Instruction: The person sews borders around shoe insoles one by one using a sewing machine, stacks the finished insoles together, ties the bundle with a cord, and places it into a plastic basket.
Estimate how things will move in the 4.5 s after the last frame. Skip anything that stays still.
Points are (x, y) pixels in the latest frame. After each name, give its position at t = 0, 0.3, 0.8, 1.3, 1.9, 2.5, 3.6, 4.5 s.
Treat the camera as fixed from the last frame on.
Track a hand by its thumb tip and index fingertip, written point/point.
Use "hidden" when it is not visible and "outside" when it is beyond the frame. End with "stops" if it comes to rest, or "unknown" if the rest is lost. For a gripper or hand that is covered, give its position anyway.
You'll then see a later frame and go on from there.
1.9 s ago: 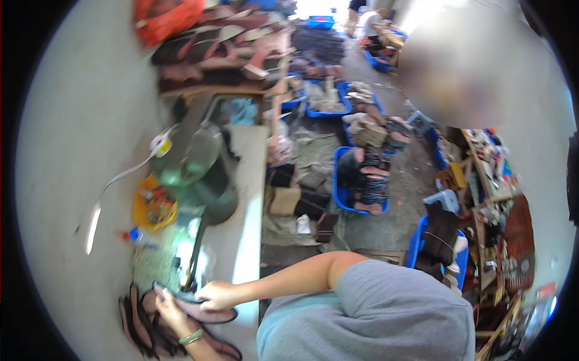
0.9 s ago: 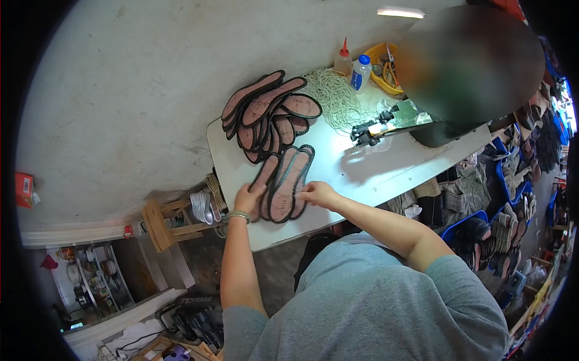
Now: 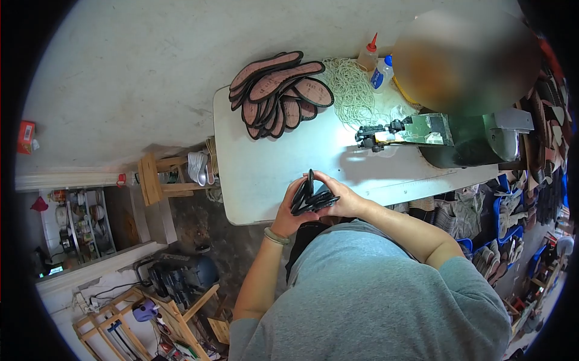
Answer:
stack of black-edged pink insoles: (312, 197) (322, 195) (344, 194) (309, 184) (284, 180) (294, 179) (276, 160) (280, 99)
left hand: (320, 219)/(306, 179) (333, 220)/(317, 178) (349, 217)/(337, 179) (297, 208)/(307, 179) (285, 172)/(285, 173) (267, 98)/(266, 81) (239, 149)/(234, 134) (243, 91)/(249, 83)
right hand: (318, 216)/(311, 172) (327, 213)/(330, 178) (343, 212)/(345, 179) (321, 187)/(307, 169) (286, 177)/(296, 175) (303, 169)/(288, 166) (294, 157)/(275, 154) (285, 95)/(292, 97)

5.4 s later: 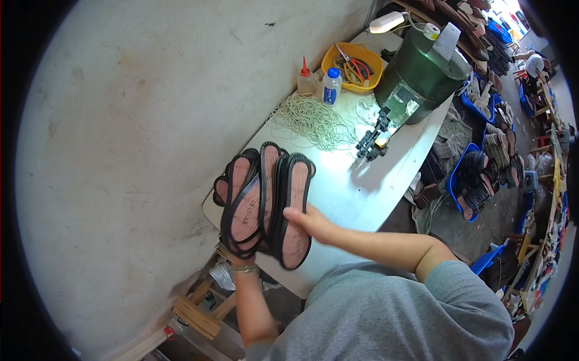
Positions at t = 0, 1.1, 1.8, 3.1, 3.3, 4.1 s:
stack of black-edged pink insoles: (282, 206) (316, 216) (320, 218) (338, 214) (344, 211) (357, 208)
left hand: (248, 224)/(245, 207) (263, 239)/(268, 227) (303, 208)/(279, 186) (385, 231)/(368, 212) (339, 216)/(313, 207) (347, 204)/(336, 195)
right hand: (285, 210)/(280, 199) (352, 171)/(340, 178) (338, 199)/(334, 182) (365, 192)/(358, 194) (371, 189)/(365, 186) (371, 196)/(372, 182)

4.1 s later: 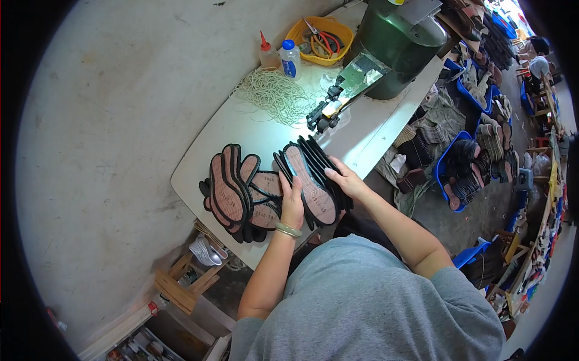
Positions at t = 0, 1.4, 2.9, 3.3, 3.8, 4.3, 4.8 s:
left hand: (294, 178)/(288, 169) (234, 187)/(215, 184) (259, 213)/(259, 194) (267, 206)/(269, 192) (291, 212)/(276, 199) (224, 193)/(211, 197) (226, 179)/(214, 181)
right hand: (325, 172)/(330, 157) (260, 190)/(266, 174) (279, 209)/(283, 179) (280, 209)/(289, 189) (303, 189)/(312, 188) (265, 192)/(267, 188) (240, 184)/(249, 156)

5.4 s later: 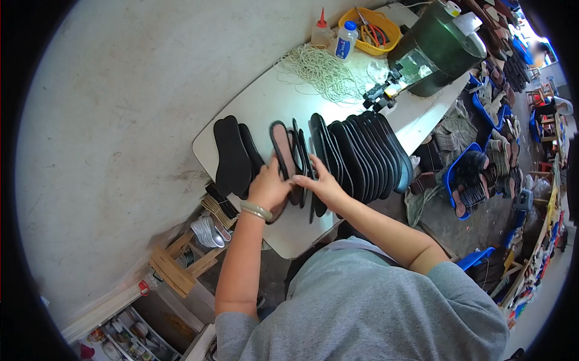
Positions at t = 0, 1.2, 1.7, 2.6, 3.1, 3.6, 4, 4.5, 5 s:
stack of black-edged pink insoles: (351, 161) (346, 163) (348, 160) (307, 180) (296, 187) (293, 187) (287, 189) (314, 174) (304, 167)
left hand: (294, 182)/(274, 156) (258, 149)/(221, 138) (264, 163)/(238, 142) (264, 183)/(263, 179) (263, 186)/(256, 184) (260, 188)/(261, 186) (256, 224)/(245, 198) (286, 185)/(268, 163) (273, 143)/(257, 142)
right hand: (297, 176)/(312, 155) (288, 208)/(290, 201) (293, 211)/(291, 205) (343, 156)/(348, 136) (325, 170)/(335, 149) (322, 177)/(327, 156) (345, 220)/(357, 169) (347, 178)/(349, 161) (329, 177)/(333, 171)

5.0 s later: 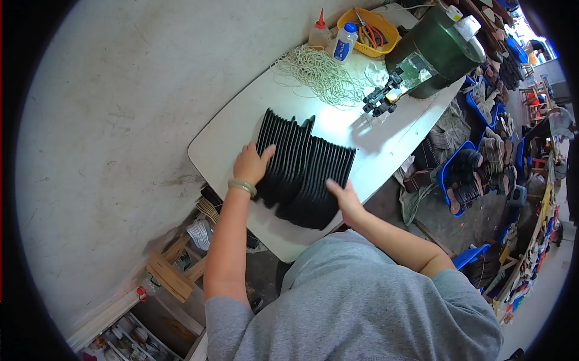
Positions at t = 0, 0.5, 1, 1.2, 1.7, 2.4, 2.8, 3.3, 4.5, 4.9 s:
stack of black-edged pink insoles: (303, 171) (304, 182) (302, 165) (295, 174) (304, 194) (304, 192) (308, 180) (320, 181) (329, 187) (329, 187)
thin pale tying cord: hidden hidden hidden hidden hidden hidden hidden hidden (353, 200) (338, 199)
left hand: (272, 148)/(255, 147) (283, 166)/(278, 153) (275, 203)/(267, 200) (258, 184)/(244, 183) (267, 226)/(246, 201) (294, 231)/(269, 209) (293, 205)/(253, 199) (310, 206)/(282, 192) (265, 217)/(254, 191) (289, 239)/(279, 225)
right hand: (330, 182)/(333, 175) (281, 150)/(279, 130) (306, 137)/(318, 122) (313, 158)/(324, 135) (352, 204)/(354, 158) (346, 204)/(352, 156) (334, 185)/(344, 143) (372, 125)/(372, 122) (390, 201)/(381, 187) (377, 180)/(361, 171)

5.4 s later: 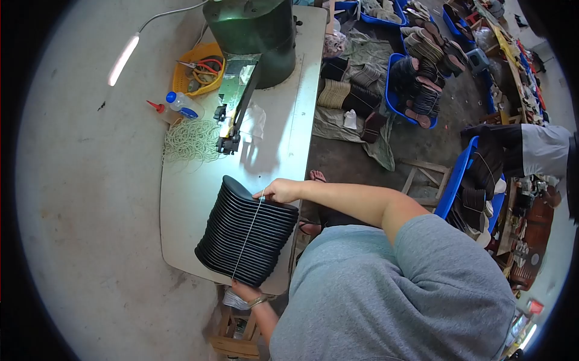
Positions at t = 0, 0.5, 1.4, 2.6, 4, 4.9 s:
stack of black-edged pink insoles: (247, 231) (246, 231) (258, 262) (355, 80) stops
thin pale tying cord: (248, 236) (243, 231) hidden (356, 81) stops
left hand: (236, 272)/(235, 264) (222, 261)/(228, 256) (268, 278)/(254, 267) (363, 55)/(347, 54) unknown
right hand: (276, 199)/(254, 199) (245, 227)/(250, 194) (305, 244)/(282, 222) (390, 76)/(399, 88) (407, 233)/(410, 227) (448, 257)/(447, 249)

